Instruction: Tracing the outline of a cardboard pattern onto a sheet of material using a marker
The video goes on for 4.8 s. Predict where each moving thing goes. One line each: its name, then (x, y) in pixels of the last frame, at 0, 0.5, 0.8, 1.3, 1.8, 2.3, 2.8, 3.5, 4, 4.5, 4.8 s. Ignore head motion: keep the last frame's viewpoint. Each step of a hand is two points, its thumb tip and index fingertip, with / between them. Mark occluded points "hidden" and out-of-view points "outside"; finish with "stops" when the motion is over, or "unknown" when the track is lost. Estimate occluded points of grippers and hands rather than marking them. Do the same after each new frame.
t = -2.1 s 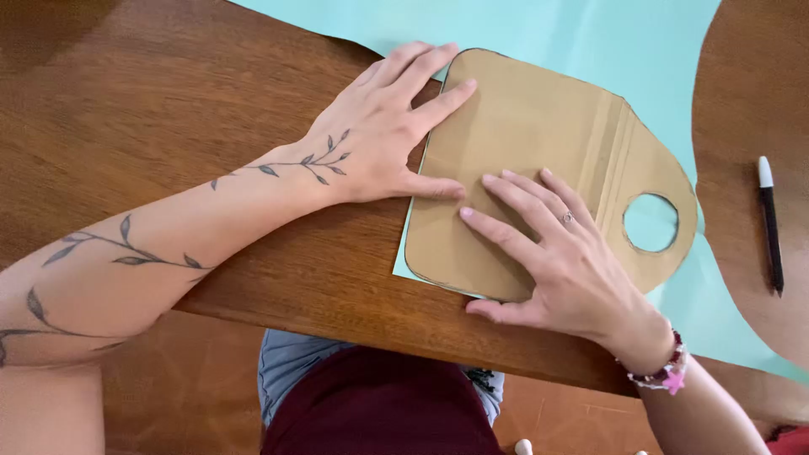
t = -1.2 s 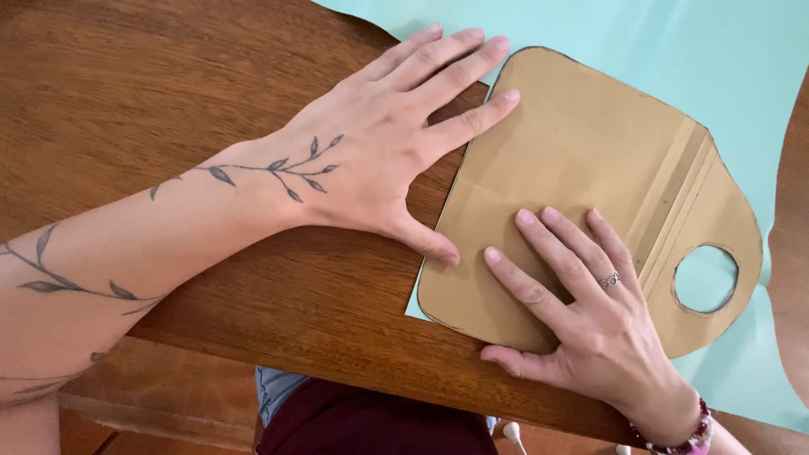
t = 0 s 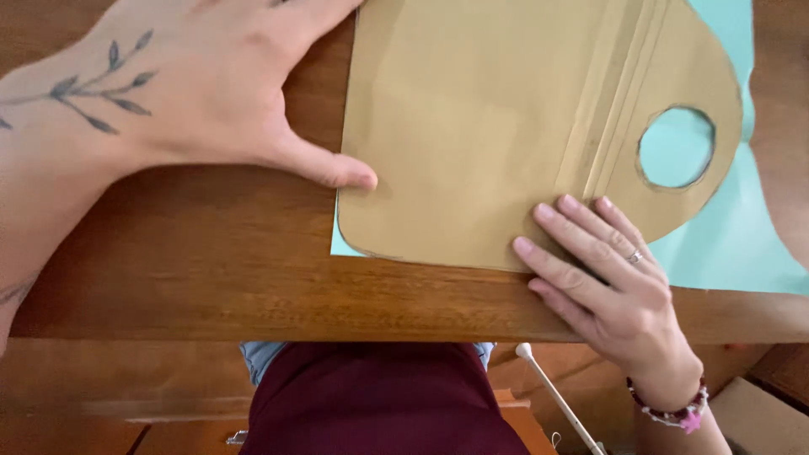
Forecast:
brown cardboard pattern with round hole: (525, 101) (514, 130) (512, 137) (516, 140) (512, 143) (514, 151) (530, 150) (532, 118) (499, 84) (494, 82) (492, 80)
right hand: (535, 276)/(522, 244) (535, 268)/(534, 231) (537, 267)/(537, 228) (549, 264)/(546, 230) (542, 270)/(543, 233) (542, 272)/(543, 235) (597, 255)/(561, 246) (494, 240)/(512, 57) (488, 237)/(499, 57) stops

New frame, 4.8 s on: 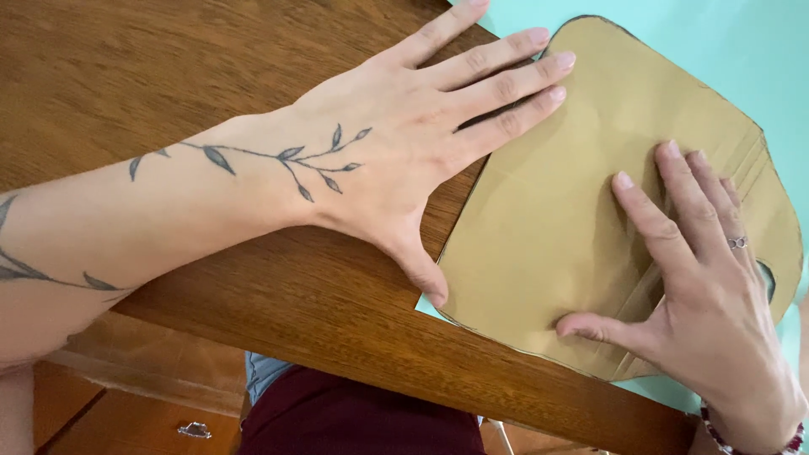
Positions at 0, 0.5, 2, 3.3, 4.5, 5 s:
brown cardboard pattern with round hole: (619, 202) (615, 202) (609, 199) (601, 193) (633, 213) (651, 197)
left hand: (435, 306)/(561, 90) (429, 310)/(557, 90) (449, 296)/(559, 91) (420, 319)/(557, 89) (481, 324)/(582, 152) (487, 313)/(531, 183)
right hand: (563, 329)/(620, 183) (557, 328)/(617, 183) (517, 319)/(516, 215) (483, 325)/(513, 203) (506, 328)/(522, 212) (505, 327)/(525, 208)

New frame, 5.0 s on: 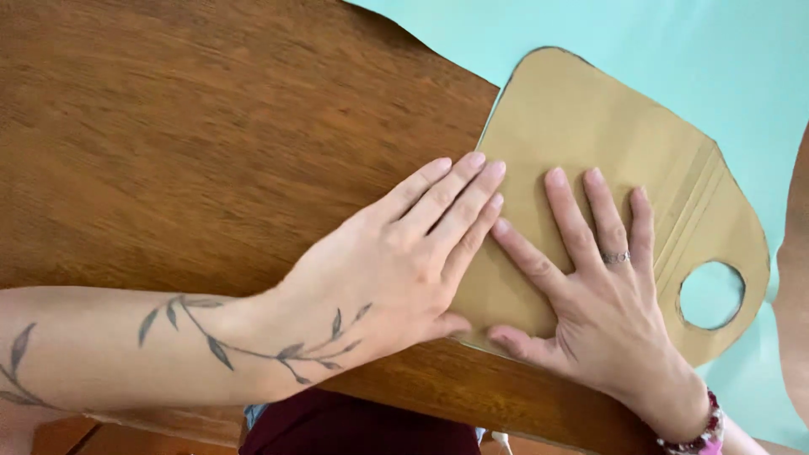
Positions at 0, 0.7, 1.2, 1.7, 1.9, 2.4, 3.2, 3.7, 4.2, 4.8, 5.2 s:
brown cardboard pattern with round hole: (607, 209) (586, 208) (584, 207) (573, 206) (574, 207) (572, 208) (568, 206) (576, 209) (600, 253) (616, 253) (627, 251)
left hand: (468, 323)/(499, 200) (417, 318)/(506, 144) (416, 318)/(503, 142) (448, 264)/(494, 133) (448, 268)/(499, 119) (432, 277)/(495, 94) (430, 286)/(494, 89) (448, 272)/(498, 126) (484, 308)/(531, 236) (478, 326)/(545, 255) (475, 334)/(546, 252)
right hand: (485, 335)/(497, 223) (481, 336)/(495, 221) (483, 337)/(495, 222) (478, 337)/(492, 221) (477, 337)/(491, 222) (478, 338)/(491, 222) (478, 338)/(493, 221) (479, 337)/(490, 220) (488, 340)/(494, 225) (519, 358)/(518, 258) (518, 356)/(519, 258)

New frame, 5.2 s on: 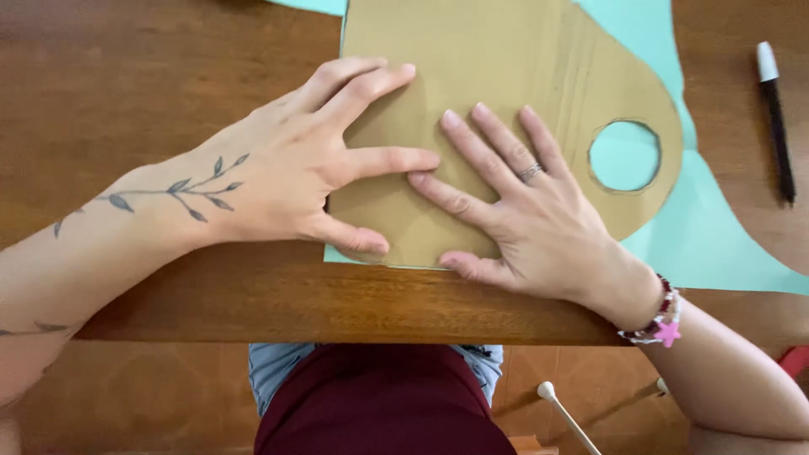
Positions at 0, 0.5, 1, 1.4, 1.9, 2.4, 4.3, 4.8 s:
brown cardboard pattern with round hole: (499, 133) (505, 128) (509, 136) (518, 141) (522, 145) (519, 143) (464, 138) (461, 137)
black pen with white cap: (776, 121) (776, 121) (776, 121) (776, 121) (776, 121) (776, 121) (776, 121) (764, 141)
left hand: (391, 253)/(433, 159) (500, 200)/(480, 133) (515, 194)/(528, 84) (513, 218)/(537, 95) (507, 240)/(554, 122) (514, 236)/(553, 116) (513, 234)/(494, 142) (511, 235)/(496, 144)
right hand: (440, 264)/(413, 174) (443, 264)/(432, 158) (450, 262)/(442, 158) (492, 329)/(465, 220) (497, 366)/(478, 249) (487, 360)/(474, 247) unknown

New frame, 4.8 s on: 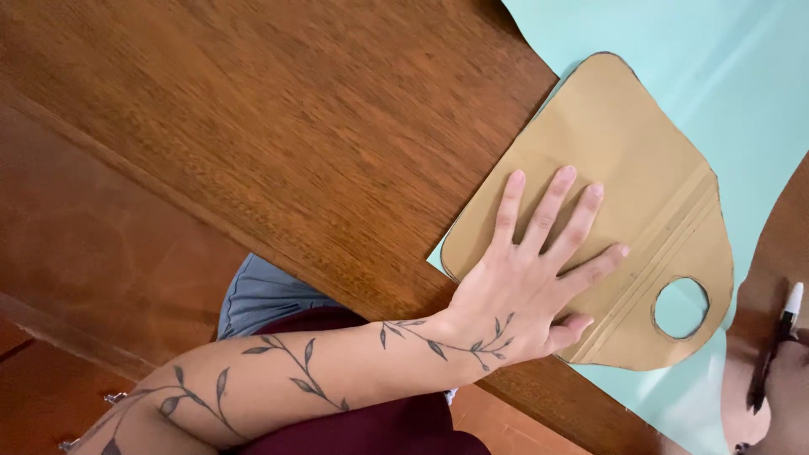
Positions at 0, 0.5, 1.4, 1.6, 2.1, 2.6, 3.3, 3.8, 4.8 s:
brown cardboard pattern with round hole: (597, 221) (601, 217) (594, 211) (595, 212) (595, 212) (597, 205) (588, 186) stops
black pen with white cap: (775, 348) (753, 305) (632, 77) (632, 83) (614, 97) (560, 135) (469, 200) (464, 195) (449, 198)
left hand: (590, 322)/(627, 246) (596, 319)/(628, 243) (597, 313)/(634, 232) (596, 316)/(635, 234) (584, 288)/(599, 212) (578, 297)/(601, 218) (582, 269)/(592, 194) (583, 268)/(591, 195) (573, 269)/(588, 196)

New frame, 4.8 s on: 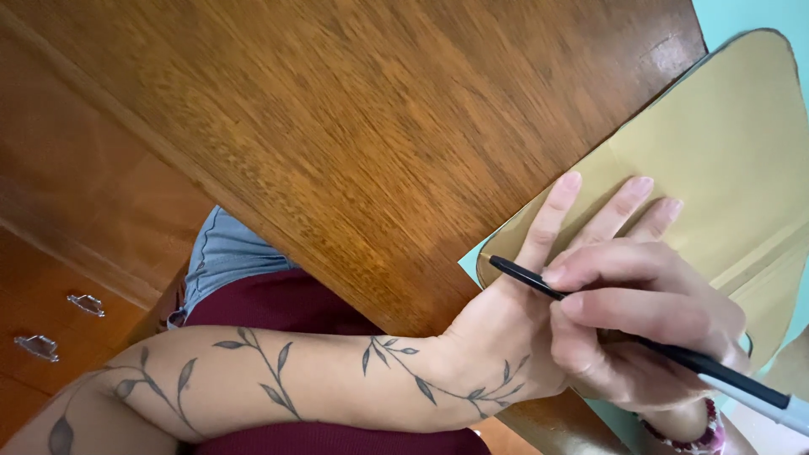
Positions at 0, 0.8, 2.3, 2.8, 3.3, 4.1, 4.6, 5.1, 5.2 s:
brown cardboard pattern with round hole: (683, 215) (685, 208) hidden (667, 249) (672, 252) (744, 278) (702, 275) (671, 276) (667, 277)
black pen with white cap: (645, 339) (685, 308) (618, 349) (626, 357) (776, 264) outside outside outside outside
left hand: (629, 316)/(680, 231) (628, 335)/(687, 239) unknown
right hand: (559, 323)/(574, 312) (689, 305)/(659, 305) (559, 334)/(573, 331) (565, 336)/(587, 334) (804, 265)/(804, 256) outside outside (564, 396)/(599, 428) (561, 391)/(597, 422)

